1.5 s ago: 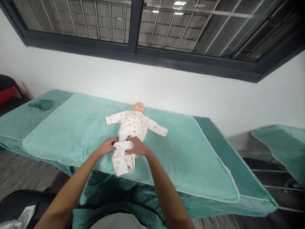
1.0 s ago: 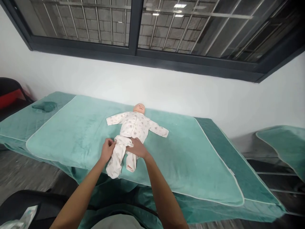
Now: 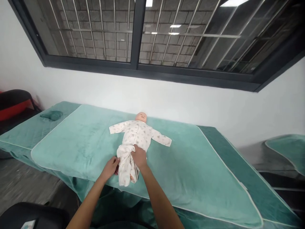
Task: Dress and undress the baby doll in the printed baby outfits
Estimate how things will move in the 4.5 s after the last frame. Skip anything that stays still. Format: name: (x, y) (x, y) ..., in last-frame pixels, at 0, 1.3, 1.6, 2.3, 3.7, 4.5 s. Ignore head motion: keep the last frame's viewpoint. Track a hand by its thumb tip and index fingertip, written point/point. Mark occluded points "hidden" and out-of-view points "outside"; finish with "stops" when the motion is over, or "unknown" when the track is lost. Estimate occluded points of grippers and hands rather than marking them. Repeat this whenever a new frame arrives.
left hand: (120, 157)/(119, 164) (121, 155)/(121, 158) (122, 152)/(123, 153) (117, 169)/(119, 157) (112, 132)/(114, 133) (120, 153)/(122, 152)
right hand: (134, 151)/(133, 150) (127, 157)/(128, 153) (132, 153)/(130, 150) (130, 156)/(131, 152) (164, 140)/(163, 144) (140, 158)/(141, 157)

